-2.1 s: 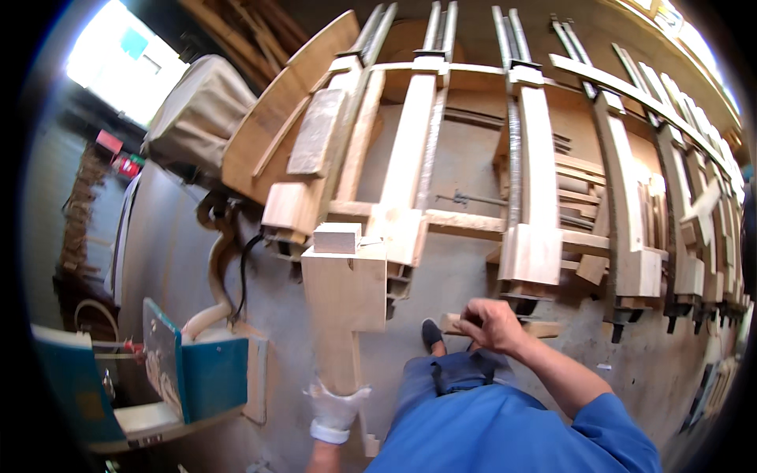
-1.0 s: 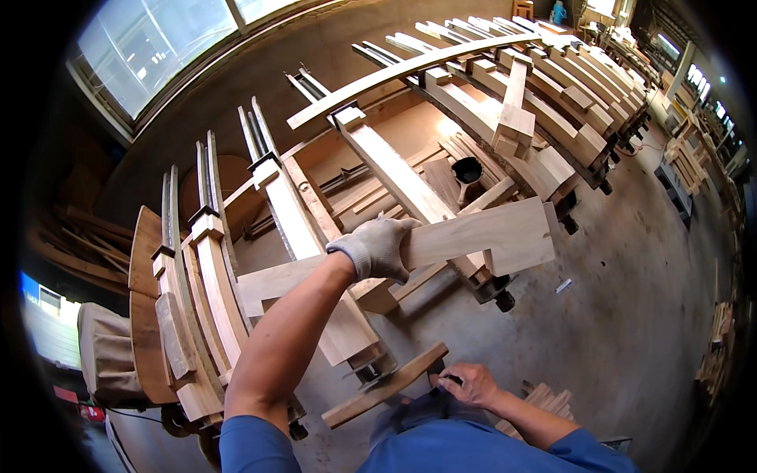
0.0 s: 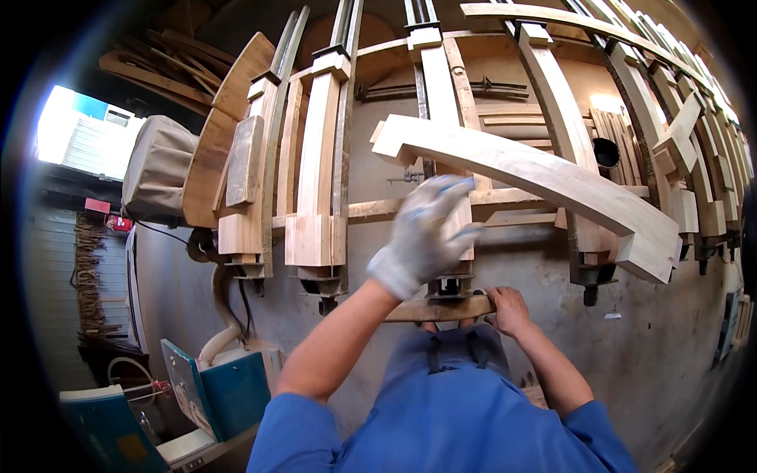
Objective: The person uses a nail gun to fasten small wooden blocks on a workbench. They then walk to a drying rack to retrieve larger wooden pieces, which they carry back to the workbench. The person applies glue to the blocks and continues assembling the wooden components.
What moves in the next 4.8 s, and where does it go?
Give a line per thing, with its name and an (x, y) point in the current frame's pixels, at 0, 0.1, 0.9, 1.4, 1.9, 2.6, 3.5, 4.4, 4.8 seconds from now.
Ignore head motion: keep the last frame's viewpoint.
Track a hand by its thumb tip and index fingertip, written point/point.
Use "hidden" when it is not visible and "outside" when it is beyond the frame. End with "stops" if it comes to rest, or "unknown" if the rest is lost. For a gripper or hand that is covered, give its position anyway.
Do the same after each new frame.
wooden clamp-turning handle: (438, 310) (439, 311) (347, 332) (321, 311) (338, 313) (321, 314) (351, 325) (312, 313) (318, 311)
left hand: (475, 228)/(467, 186) (413, 267)/(394, 239) (319, 330)/(313, 318) (286, 300)/(285, 298) (313, 289)/(310, 289) (374, 296)/(386, 291) (359, 297)/(365, 288) (288, 306)/(288, 290) (261, 242)/(257, 232)
right hand: (488, 319)/(486, 292) (489, 313)/(485, 293) (420, 337)/(417, 324) (390, 312)/(385, 300) (383, 330)/(391, 309) (288, 346)/(300, 311) (367, 308)/(373, 293) (379, 306)/(384, 292) (495, 218)/(513, 178)

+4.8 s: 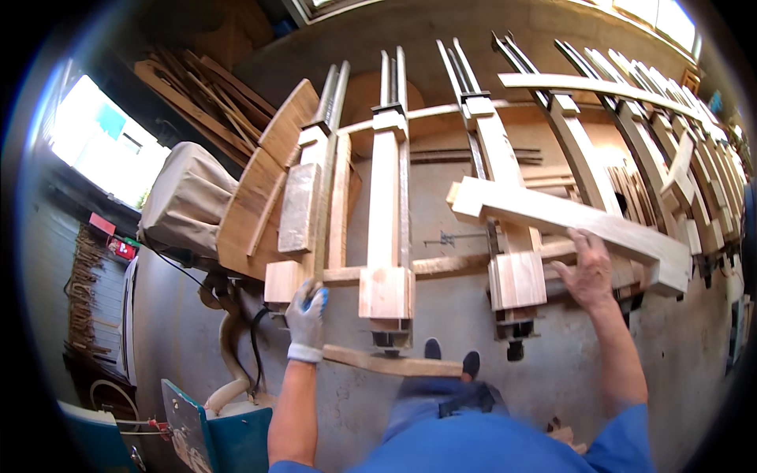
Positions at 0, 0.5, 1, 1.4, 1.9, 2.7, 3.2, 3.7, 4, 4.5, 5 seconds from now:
wooden leg with block ends: (577, 221) (578, 229) (573, 225) (642, 235) (654, 335) (453, 247) (386, 219) (389, 197) (397, 194) (395, 200) (403, 210)
wooden leg with block ends: (383, 207) (389, 208) (367, 188) (479, 143) (582, 197) (564, 198) stops
left hand: (324, 293)/(315, 282) (409, 221)/(370, 209) (376, 208)/(355, 200) (465, 181)/(448, 148) (563, 210)/(561, 186) (481, 367)/(498, 336) (415, 245)/(422, 242) (412, 218)/(420, 220) (420, 224)/(428, 226) (410, 220)/(390, 204) (422, 221)/(392, 183)
right hand: (556, 267)/(570, 232) (594, 258)/(605, 217) (594, 259)/(608, 234) (637, 311)/(662, 289) (618, 397)/(635, 387) (455, 314)/(475, 301) (422, 344)/(457, 295) (367, 331)/(430, 290) (370, 317)/(423, 288) (374, 319)/(418, 289) (407, 384)/(438, 367)

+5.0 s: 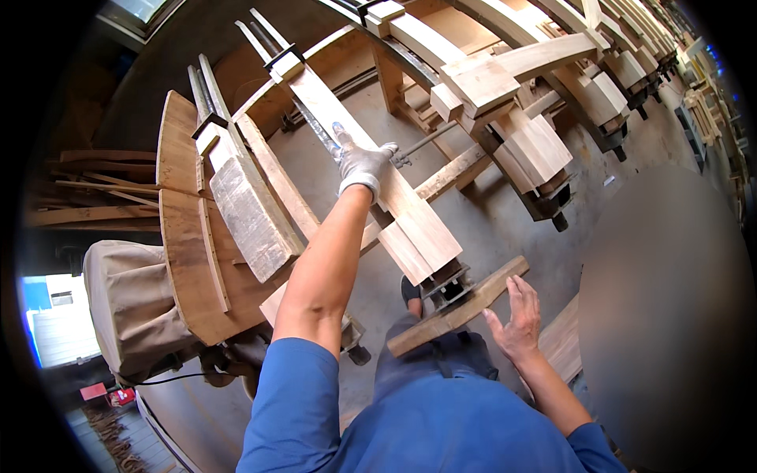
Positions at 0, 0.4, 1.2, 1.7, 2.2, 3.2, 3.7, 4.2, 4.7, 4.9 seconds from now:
wooden leg with block ends: (361, 148) (363, 147) (361, 141) (359, 145) (363, 145) (352, 135) (355, 135) (361, 144) stops
wooden clamp-turning handle: (461, 311) (462, 311) (461, 313) (462, 315) (462, 319) (477, 302) (459, 324) (461, 320) (479, 304) (473, 306)
right hand: (488, 315)/(510, 278) (487, 323)/(504, 286) (492, 316)/(497, 279) (495, 309)/(494, 274) (503, 294)/(498, 264) (549, 308)/(486, 315) (489, 283)/(486, 270) (434, 341)/(414, 339) (511, 309)/(527, 294) (501, 309)/(501, 290)

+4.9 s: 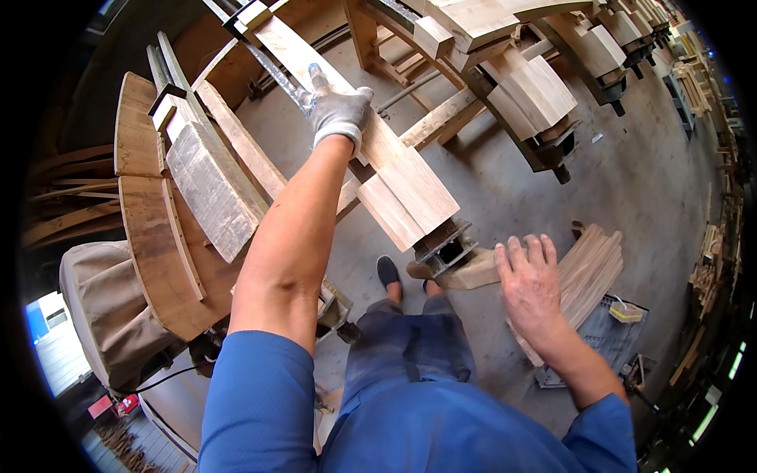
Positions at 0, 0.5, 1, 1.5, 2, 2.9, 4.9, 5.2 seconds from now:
wooden clamp-turning handle: (475, 270) (465, 262) (454, 278) (452, 290) (451, 282) (454, 281) (433, 280) (446, 279)
left hand: (364, 90)/(309, 69) (364, 92)/(311, 70) (363, 93)/(310, 71) (363, 96)/(308, 71) (364, 93)/(309, 72) (419, 347)/(400, 307) (403, 178)/(349, 165) (426, 276)/(378, 243)
right hand: (508, 271)/(507, 249) (518, 233)/(518, 227) (504, 231)/(496, 220) (484, 239)/(481, 228) (474, 235)/(474, 214) (484, 259)/(491, 222) (452, 245)/(449, 235) (460, 253)/(456, 229)

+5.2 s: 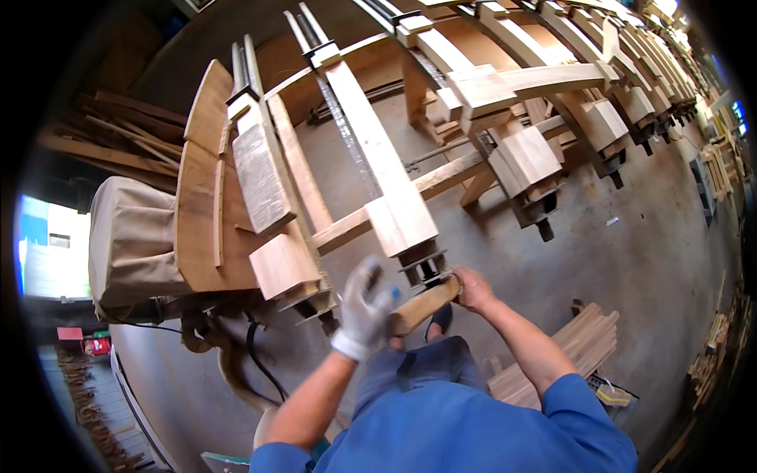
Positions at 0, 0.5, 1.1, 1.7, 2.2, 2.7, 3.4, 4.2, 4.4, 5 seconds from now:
wooden clamp-turning handle: (426, 304) (406, 350) (330, 348) (326, 329) (331, 338) hidden hidden hidden hidden hidden
wooden leg with block ends: (542, 80) (542, 80) (542, 80) (542, 80) (542, 80) (542, 80) (544, 79) (492, 83) (502, 83) (493, 86)
left hand: (405, 287)/(375, 255) (417, 363)/(401, 331) (321, 361)/(306, 343) (306, 343)/(290, 326) (405, 317)/(398, 298) (548, 250)/(553, 227) (523, 103)/(515, 68) (477, 105)/(472, 62) (484, 103)/(477, 63) (483, 114)/(474, 72)
right hand: (448, 295)/(449, 273) (460, 346)/(460, 326) (383, 335)/(377, 318) (366, 322)/(358, 302) (507, 359)/(508, 362) (542, 359)/(539, 363) (585, 328)/(582, 333) (617, 296)/(614, 301) (602, 298)/(598, 304) (640, 220)/(638, 223)

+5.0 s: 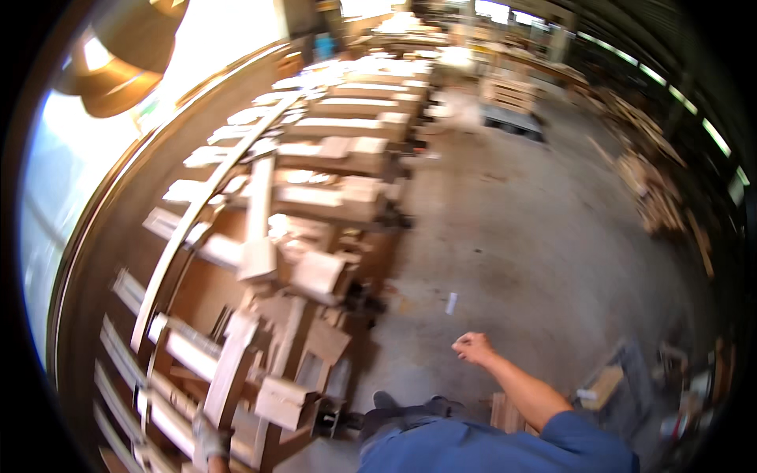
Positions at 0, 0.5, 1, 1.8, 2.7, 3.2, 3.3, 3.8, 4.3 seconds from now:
wooden leg with block ends: (220, 402) (238, 392) (237, 399) (244, 405) (228, 399) (208, 317) (241, 287) (471, 259) (478, 273)
wooden leg with block ends: (259, 207) (259, 207) (259, 207) (288, 215) (405, 209) (515, 331) (522, 337) (546, 367) (562, 359)
left hand: (234, 430)/(201, 403) (247, 424)/(212, 401) (250, 426)/(211, 407) (251, 435)/(212, 415) (235, 439)/(210, 423) (203, 377)/(179, 356) (226, 355)/(202, 328) (456, 306)/(433, 283) (474, 295)/(450, 289)
right hand: (457, 349)/(460, 348) (361, 250)/(365, 243) (296, 212)/(307, 209) (271, 209)/(284, 211) (414, 253)/(425, 224) (506, 361)/(523, 339) (510, 369)/(528, 353) (531, 383)/(538, 385) (552, 364)/(557, 374)

